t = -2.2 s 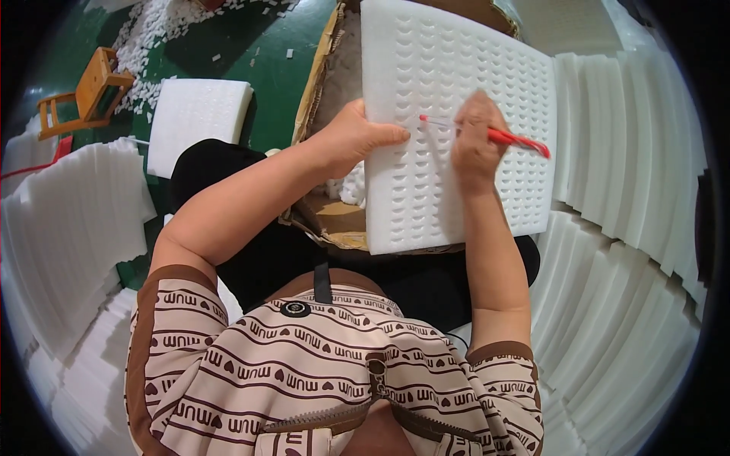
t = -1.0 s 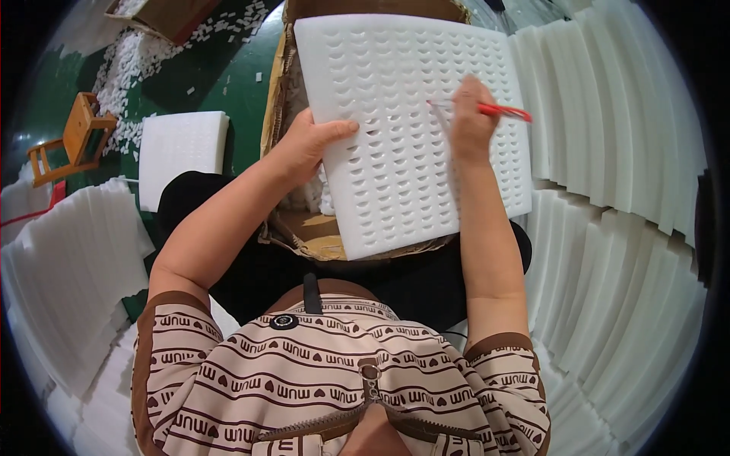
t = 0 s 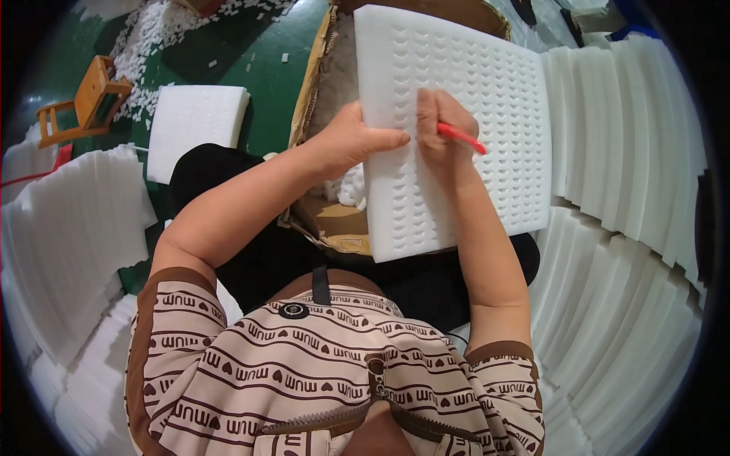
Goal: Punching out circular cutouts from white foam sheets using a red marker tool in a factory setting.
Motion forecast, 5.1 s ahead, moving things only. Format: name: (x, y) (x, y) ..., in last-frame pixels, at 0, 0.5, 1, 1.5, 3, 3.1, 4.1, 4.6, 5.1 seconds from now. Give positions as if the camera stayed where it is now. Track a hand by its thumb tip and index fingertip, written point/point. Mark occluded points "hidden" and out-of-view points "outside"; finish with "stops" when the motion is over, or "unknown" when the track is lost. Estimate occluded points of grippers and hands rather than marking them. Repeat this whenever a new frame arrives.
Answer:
red pen: (447, 130) (447, 126) (515, 116) (473, 113) (514, 118) (515, 115) (493, 121) (462, 118) (442, 112)
left hand: (401, 137)/(402, 118) (398, 140)/(398, 120) (396, 112)/(394, 99) (394, 123)/(395, 105) (395, 127)/(396, 110) (395, 119)/(395, 106) (402, 121)/(399, 104) (406, 128)/(407, 105) (396, 121)/(398, 99)
right hand: (434, 96)/(433, 118) (426, 100)/(424, 117) (504, 87)/(489, 104) (456, 83)/(458, 107) (501, 90)/(486, 110) (511, 89)/(495, 107) (480, 88)/(464, 108) (448, 88)/(439, 112) (418, 86)/(418, 110)

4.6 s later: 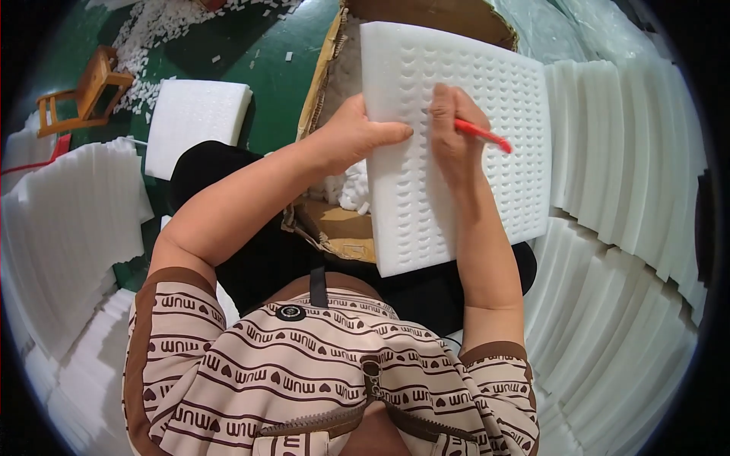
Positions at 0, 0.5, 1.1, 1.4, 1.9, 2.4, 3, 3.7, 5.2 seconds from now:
white perforated foam sheet: (465, 146) (457, 143) (449, 78) (428, 77) (444, 85) (556, 63) (537, 62) (536, 67) (563, 115)
red pen: (465, 127) (446, 120) (495, 203) (486, 186) (490, 184) (473, 172) (448, 157) (437, 176) hidden
left hand: (409, 134)/(410, 111) (399, 127)/(402, 103) (350, 65)/(365, 43) (328, 46)/(346, 37) (306, 32)/(380, 12) (465, 104)/(450, 113) outside outside (554, 170)/(586, 107)
right hand: (454, 96)/(443, 119) (424, 92)/(422, 116) (510, 185)/(502, 166) (488, 169)/(477, 150) (488, 161)/(474, 146) (495, 128)/(481, 108) (504, 130)/(431, 111) (490, 129)/(420, 118) (480, 138)/(412, 137)

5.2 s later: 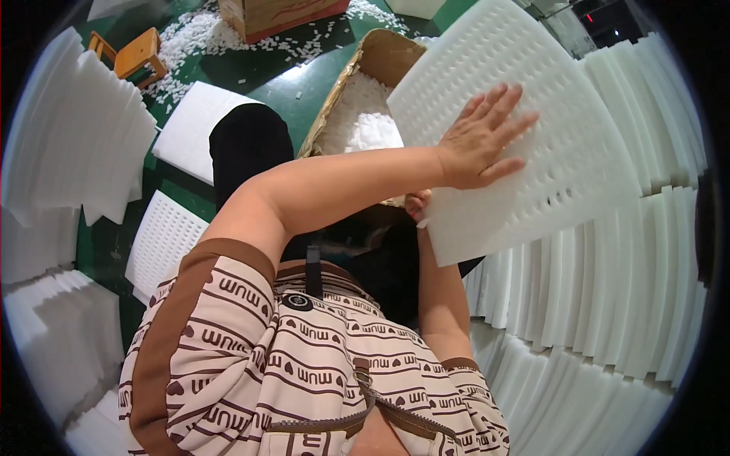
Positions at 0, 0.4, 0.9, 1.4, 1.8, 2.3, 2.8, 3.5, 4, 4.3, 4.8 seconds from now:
white perforated foam sheet: (519, 135) (529, 146) (404, 126) (432, 114) (442, 141) (437, 154) (437, 159) (439, 159) (438, 160) (442, 164) (442, 165)
red pen: hidden hidden (511, 115) (525, 133) (467, 139) (427, 162) (452, 160) (436, 162) (464, 169) (466, 177) (464, 178)
left hand: (517, 164)/(531, 117) (429, 189)/(434, 168) (327, 65)/(351, 75) (380, 99)/(377, 103) (395, 128)/(397, 132) (395, 153)/(399, 147) (394, 161)/(397, 151) (396, 171)/(401, 157) (394, 165)/(397, 150) (400, 176)/(403, 158) (395, 179)/(398, 154)
right hand: (461, 171)/(411, 165) (472, 168)/(435, 160) (497, 113)/(498, 99) (516, 118)/(509, 121) (480, 119)/(442, 128) (419, 143)/(419, 158) (425, 143)/(419, 157) (414, 145)/(413, 159) (452, 148)/(439, 166) (471, 156)/(448, 176) (423, 162)/(420, 174)

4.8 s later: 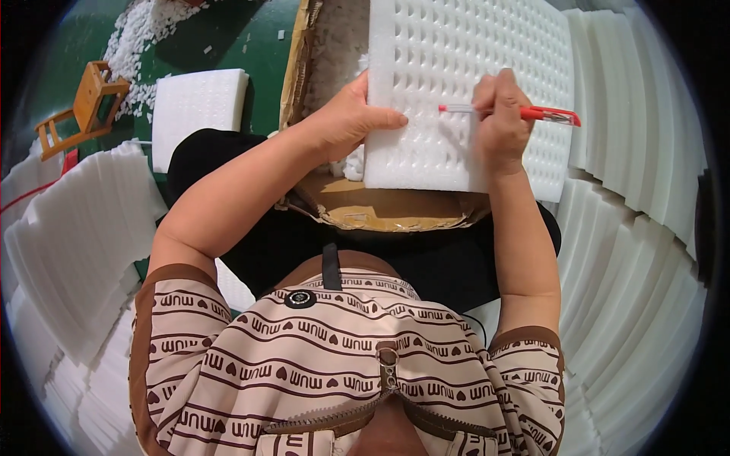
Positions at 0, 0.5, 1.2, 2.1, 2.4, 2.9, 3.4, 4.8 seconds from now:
white perforated foam sheet: (474, 89) (474, 88) (473, 86) (477, 75) (478, 77) (478, 74) (477, 72) (484, 76)
red pen: (511, 112) (455, 120) (478, 116) (508, 109) (466, 128) (474, 108) (490, 109) (486, 113)
right hand: (443, 92)/(442, 111) (437, 94)/(438, 114) (457, 81)/(442, 116) (505, 74)/(479, 106) (449, 98)/(451, 119) (446, 89)/(444, 108) (443, 82)/(437, 103) (439, 85)/(436, 104)

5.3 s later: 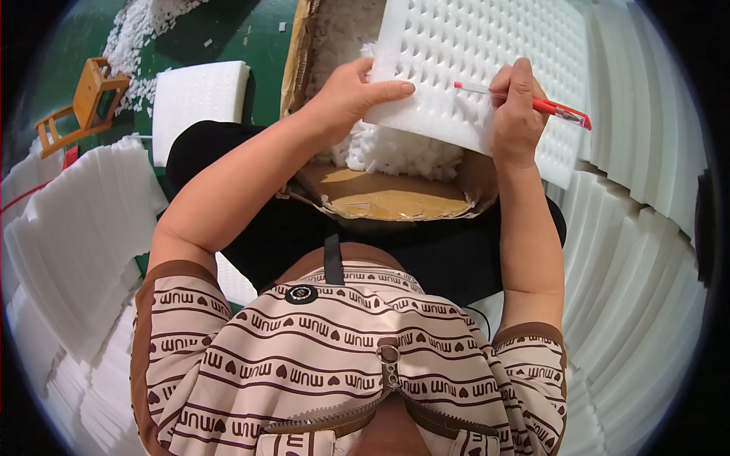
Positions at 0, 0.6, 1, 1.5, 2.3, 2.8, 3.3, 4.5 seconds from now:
white perforated foam sheet: (490, 59) (489, 68) (488, 64) (492, 54) (506, 42) (478, 58) (432, 60) (388, 41)
red pen: (525, 101) (469, 114) (466, 109) (494, 109) (443, 112) (457, 215) (447, 185) (444, 176)
left hand: (407, 101)/(396, 69) (413, 124)/(411, 80) (412, 122)/(408, 75) (410, 117)/(408, 64) (403, 123)/(409, 79) (383, 141)/(391, 105) (329, 153)/(338, 120) (318, 110)/(343, 93)
right hand: (510, 65)/(488, 94) (455, 90)/(459, 115) (441, 88)/(447, 111) (446, 89)/(446, 104) (415, 90)/(410, 111) (477, 185)/(444, 186) (455, 158)/(431, 147) (437, 155)/(422, 144)

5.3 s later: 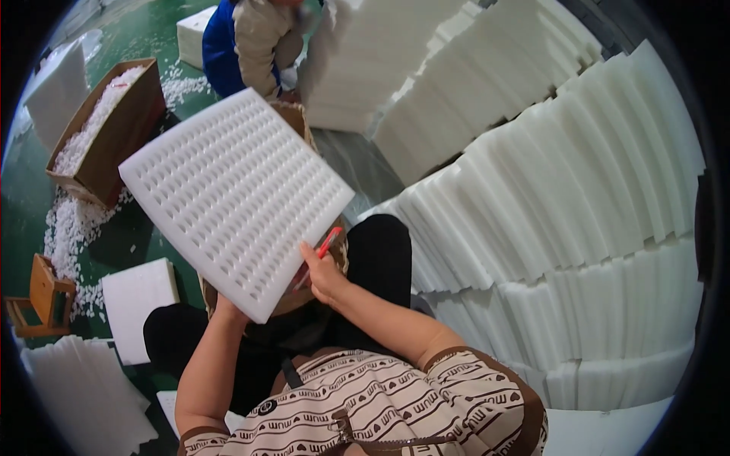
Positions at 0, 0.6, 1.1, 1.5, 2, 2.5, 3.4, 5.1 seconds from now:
white perforated foam sheet: (240, 199) (232, 187) (316, 151) (277, 165) (293, 165) (183, 304) (232, 167) (353, 138)
red pen: (319, 253) (326, 247) (322, 284) (292, 288) (302, 275) (312, 261) (350, 220) (341, 172)
left hand: (233, 259)/(243, 245) (223, 260)/(237, 248) (260, 251)/(259, 248) (270, 266)/(247, 234) (195, 251)/(177, 230) (191, 259)/(208, 235) (178, 225)/(190, 201) (176, 316)/(175, 298)
right hand: (303, 247)/(296, 247) (307, 241)/(297, 242) (317, 230)/(287, 238) (294, 243)/(252, 255) (287, 258)/(259, 282) (291, 281)/(275, 288) (320, 214)/(314, 202) (337, 178)/(346, 172)

